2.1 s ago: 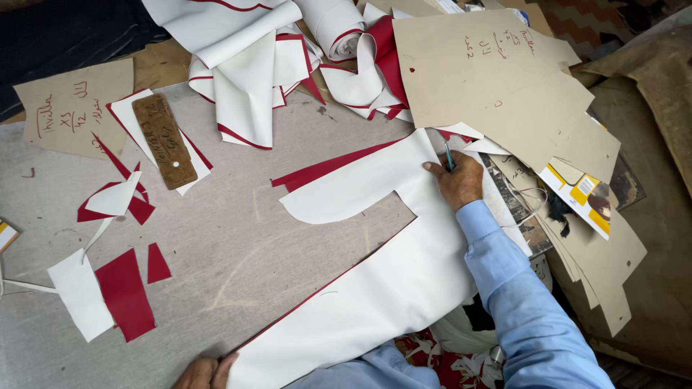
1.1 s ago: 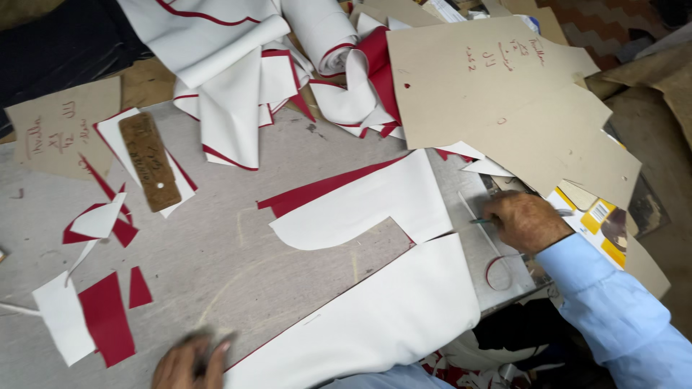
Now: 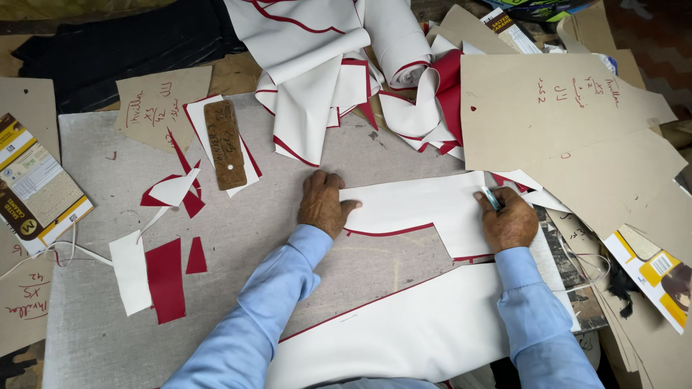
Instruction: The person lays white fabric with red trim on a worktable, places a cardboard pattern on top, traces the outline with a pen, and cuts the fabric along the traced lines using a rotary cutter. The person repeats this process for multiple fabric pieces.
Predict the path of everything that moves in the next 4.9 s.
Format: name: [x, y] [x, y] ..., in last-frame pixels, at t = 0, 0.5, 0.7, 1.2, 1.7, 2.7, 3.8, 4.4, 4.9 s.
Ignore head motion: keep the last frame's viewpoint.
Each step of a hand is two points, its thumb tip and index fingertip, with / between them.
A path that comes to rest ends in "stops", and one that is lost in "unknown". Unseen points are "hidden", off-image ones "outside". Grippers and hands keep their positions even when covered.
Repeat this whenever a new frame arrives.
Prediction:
teal-handled cutting knife: [491, 199] [441, 252] [421, 252] [373, 252] [392, 221] [385, 234] [380, 227] [373, 272] [373, 281]
brown rectangular cardboard pattern: [225, 145] [225, 145] [225, 145] [225, 145] [225, 145] [212, 139] [216, 143] [312, 266] [317, 269]
notched white fabric piece with red backing: [422, 205] [442, 221] [331, 308] [303, 240] [301, 256] [313, 265] [307, 267] [249, 270] [249, 270]
left hand: [353, 199]/[342, 186] [396, 286]/[393, 276] [304, 279]/[318, 272] [249, 278]/[243, 260] [247, 283]/[239, 267] [250, 168]/[203, 155] [204, 152]/[203, 155] [284, 298]/[265, 275] [273, 305]/[273, 292]
right hand: [477, 195]/[491, 199] [408, 254]/[408, 225] [376, 358]/[358, 348] [382, 243]/[355, 233] [371, 236]/[387, 219] [367, 245]/[383, 234] [367, 231]/[377, 221] [364, 268]/[353, 250] [375, 269]/[363, 259]

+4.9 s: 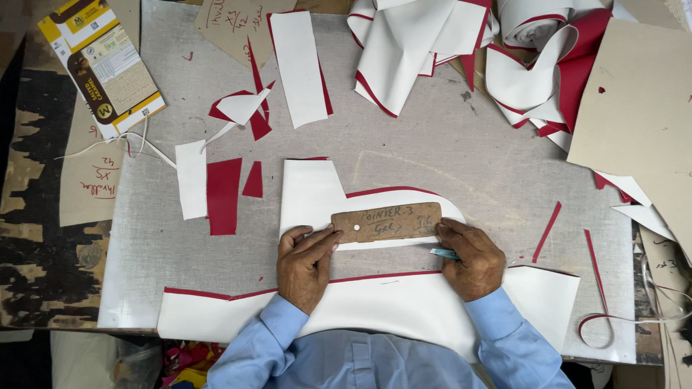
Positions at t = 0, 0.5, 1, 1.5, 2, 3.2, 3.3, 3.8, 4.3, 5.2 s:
teal-handled cutting knife: [444, 253] [446, 253] [443, 251] [367, 213] [338, 159] [469, 221] [456, 217] [474, 267] [469, 219] [324, 89]
brown rectangular cardboard pattern: [386, 223] [391, 223] [389, 223] [374, 225] [387, 226] [387, 224] [383, 224] [392, 222] [393, 289] [393, 289]
notched white fabric piece with red backing: [328, 199] [328, 199] [328, 199] [328, 199] [328, 199] [328, 199] [328, 199] [328, 199] [329, 196] [286, 207]
white rectangular fabric strip: hidden hidden hidden hidden hidden hidden hidden hidden [409, 226] [312, 164]
left hand: [336, 246]/[339, 234] [334, 247]/[344, 234] [333, 245]/[338, 232] [396, 311]/[366, 239] [391, 312]/[364, 241] [420, 242]/[428, 214] [415, 233]/[434, 209] [416, 221]/[434, 195] [371, 257]/[349, 213] [310, 254]/[320, 269]
right hand: [449, 241]/[441, 228] [447, 235]/[447, 227] [437, 235]/[439, 226] [388, 221]/[367, 212] [342, 213]/[324, 215] [470, 232]/[474, 214] [454, 225]/[458, 206] [473, 277]/[469, 257] [442, 229]/[471, 216] [307, 112]/[298, 106]

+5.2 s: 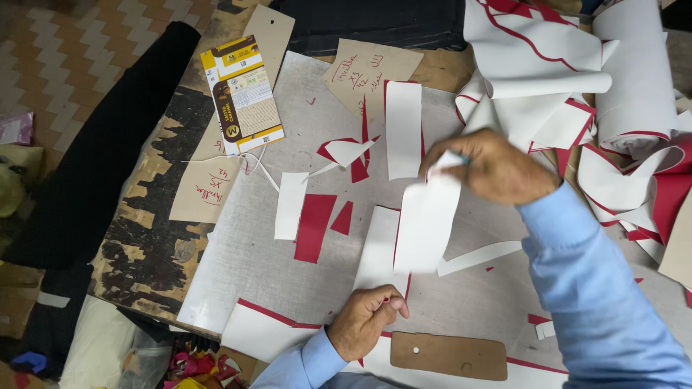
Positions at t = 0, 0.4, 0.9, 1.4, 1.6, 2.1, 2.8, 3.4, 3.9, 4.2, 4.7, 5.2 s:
teal-handled cutting knife: [460, 160] [456, 61] [420, 275] [518, 302] [559, 329] outside [502, 353] [487, 348] [473, 319] [465, 302] hidden hidden
brown rectangular cardboard pattern: [449, 356] [449, 356] [449, 356] [449, 356] [449, 356] [436, 351] [440, 308] [439, 300] [428, 301] [454, 313] [439, 304] [440, 302]
notched white fabric piece with red backing: [381, 251] [389, 244] [398, 250] [454, 296] [479, 298] [459, 283] [464, 274] stops
white rectangular fabric strip: [427, 221] [413, 115] [399, 140] stops
left hand: [400, 303]/[401, 320] [386, 290]/[353, 252] [382, 255]/[386, 260] [434, 287]/[436, 273] [413, 263]/[430, 260] [396, 299]/[416, 295] [399, 318]/[398, 282] [401, 312]/[399, 290] [395, 320]/[415, 307] [399, 319]/[411, 312] [413, 289]/[432, 292] [415, 288]/[446, 293]
right hand: [437, 176]/[429, 168] [428, 87]/[424, 79] [404, 298]/[393, 237] [482, 287]/[478, 289] [544, 310]/[530, 294] [469, 383]/[469, 352] [470, 340]/[500, 311] [476, 338]/[512, 317] [450, 314]/[438, 295] [410, 293]/[404, 278] [492, 348]/[472, 333] [501, 347]/[479, 327]

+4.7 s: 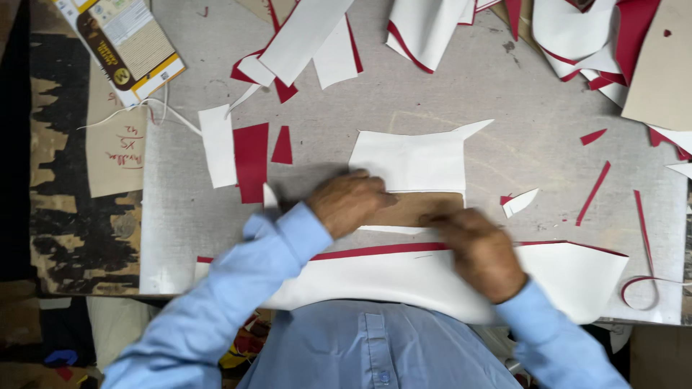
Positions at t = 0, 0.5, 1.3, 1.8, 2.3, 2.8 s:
teal-handled cutting knife: hidden hidden [402, 156] [465, 203] [515, 170] [428, 155]
brown rectangular cardboard pattern: [409, 210] [412, 208] [401, 253] [414, 168] [408, 168] [428, 169]
curled white fabric strip: hidden hidden [344, 189] [343, 13] stops
left hand: [372, 202]/[393, 199] [375, 199]/[409, 197] [351, 248]/[356, 238] [375, 188]/[357, 150] [373, 195]/[371, 174] [366, 198]/[375, 185]
right hand: [460, 237]/[438, 228] [470, 234]/[445, 221] [383, 175]/[379, 157] [448, 195]/[462, 172] [488, 176]/[511, 156] [368, 165]/[357, 151]

